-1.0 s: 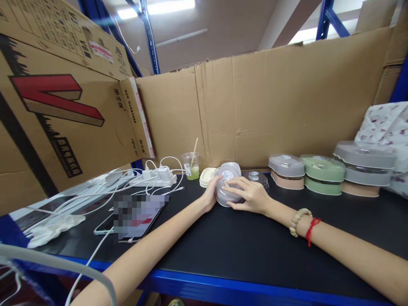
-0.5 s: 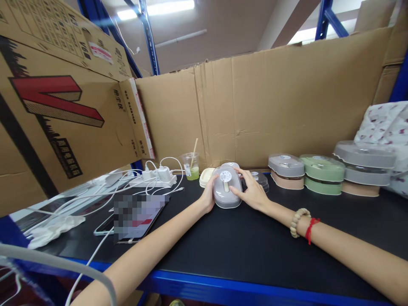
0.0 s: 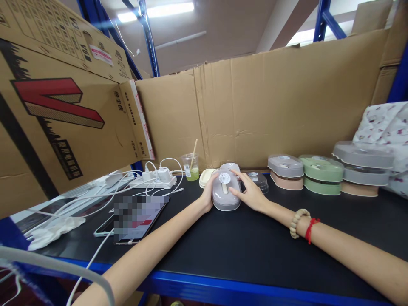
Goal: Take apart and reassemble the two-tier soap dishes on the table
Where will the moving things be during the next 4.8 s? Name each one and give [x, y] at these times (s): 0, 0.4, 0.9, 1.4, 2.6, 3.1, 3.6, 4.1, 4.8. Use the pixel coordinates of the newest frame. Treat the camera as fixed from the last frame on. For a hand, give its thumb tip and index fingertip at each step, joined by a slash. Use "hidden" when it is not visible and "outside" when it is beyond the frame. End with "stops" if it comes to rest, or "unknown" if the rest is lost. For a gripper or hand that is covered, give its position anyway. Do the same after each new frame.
gray soap dish with clear lid: [226, 190] [225, 188] [225, 188] [228, 180] [325, 147] [320, 152] stops
gray slotted soap dish body: [231, 167] [231, 167] [231, 167] [231, 167] [231, 167] [231, 167] [231, 167] [231, 167] [240, 180]
cream soap dish insert: [205, 177] [205, 177] [205, 177] [205, 177] [205, 177] [205, 177] [212, 177] [216, 182] [211, 180]
left hand: [218, 174]/[224, 173] [215, 174]/[221, 172] [215, 172]/[224, 171] [212, 171]/[222, 172] [215, 180]/[219, 178] [217, 179]/[219, 179] [211, 185]/[212, 180] [209, 185]/[205, 181] [205, 182]/[198, 173]
right hand: [228, 188]/[229, 171] [225, 185]/[227, 178] [225, 186]/[226, 179] [228, 192]/[235, 170] [306, 153]/[338, 141] [317, 158]/[323, 145] [241, 191]/[232, 179] [244, 192]/[239, 185] [240, 190]/[238, 183]

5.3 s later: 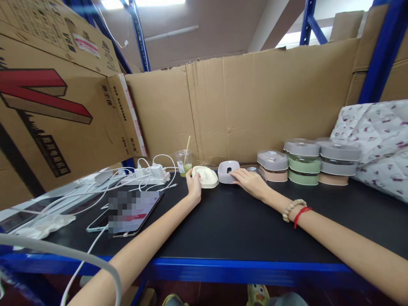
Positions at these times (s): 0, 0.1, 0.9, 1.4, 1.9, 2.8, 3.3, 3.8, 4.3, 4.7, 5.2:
gray slotted soap dish body: [229, 171] [229, 171] [227, 172] [233, 162] [215, 174] [224, 182] [225, 184] [221, 181] [219, 180] [222, 181] [223, 182]
cream soap dish insert: [205, 176] [205, 176] [205, 176] [206, 175] [211, 176] [223, 181] [224, 182] [220, 180] [218, 178] [221, 179] hidden
clear soap dish lid: [254, 172] [254, 172] [254, 172] [254, 172] [254, 172] [254, 172] [254, 172] [252, 174] [244, 176] [238, 163] [222, 175]
left hand: [197, 177]/[193, 169] [197, 177]/[193, 169] [198, 175]/[193, 169] [203, 174]/[193, 168] [209, 166]/[210, 169] [220, 174]/[218, 173] [220, 176]/[222, 175] [213, 175]/[217, 172] [212, 173]/[214, 171] [214, 172]/[220, 171] [213, 168]/[219, 170]
right hand: [232, 181]/[230, 175] [232, 181]/[230, 175] [235, 179]/[231, 179] [235, 176]/[233, 177] [233, 183]/[224, 188] [228, 174]/[225, 169] [223, 180]/[227, 169] [243, 175]/[242, 167] [240, 184]/[241, 173] [236, 173]/[236, 161] [223, 187]/[221, 173]

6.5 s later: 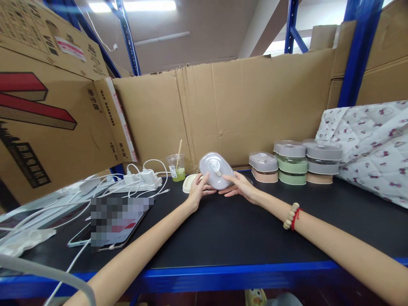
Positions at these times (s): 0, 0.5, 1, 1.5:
gray slotted soap dish body: [216, 172] [263, 148] [267, 152] [265, 151]
clear soap dish lid: [215, 167] [263, 143] [267, 147] [265, 147]
left hand: [212, 172]/[208, 173] [206, 173]/[204, 175] [203, 176]/[204, 175] [220, 188]/[217, 181]
right hand: [220, 177]/[223, 176] [257, 149]/[268, 150] [257, 156]/[278, 150] [262, 157]/[277, 143]

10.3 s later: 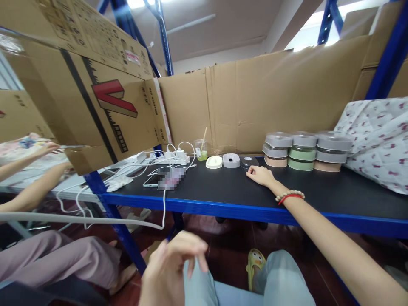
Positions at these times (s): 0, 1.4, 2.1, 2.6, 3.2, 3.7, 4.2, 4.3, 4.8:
left hand: [171, 235]/[193, 240] [183, 211]/[184, 216] [181, 231]/[186, 236] [173, 241]/[177, 243] [170, 245]/[172, 248] [170, 240]/[172, 245] [170, 244]/[174, 245] [172, 243]/[176, 244] [181, 230]/[183, 235]

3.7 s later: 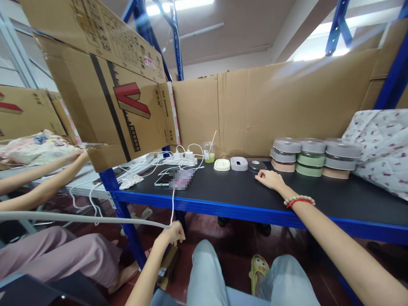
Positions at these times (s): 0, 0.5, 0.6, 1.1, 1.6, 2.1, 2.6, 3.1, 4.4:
cream soap dish insert: [222, 165] [222, 165] [222, 165] [222, 165] [222, 165] [222, 165] [222, 165] [223, 163] [234, 160]
left hand: [180, 239]/[182, 245] [181, 243]/[184, 245] [182, 242]/[186, 244] [195, 228]/[195, 234] [192, 218]/[198, 220] [199, 231]/[191, 231] [248, 188]/[247, 195] [221, 163]/[216, 162] [229, 160]/[231, 159]

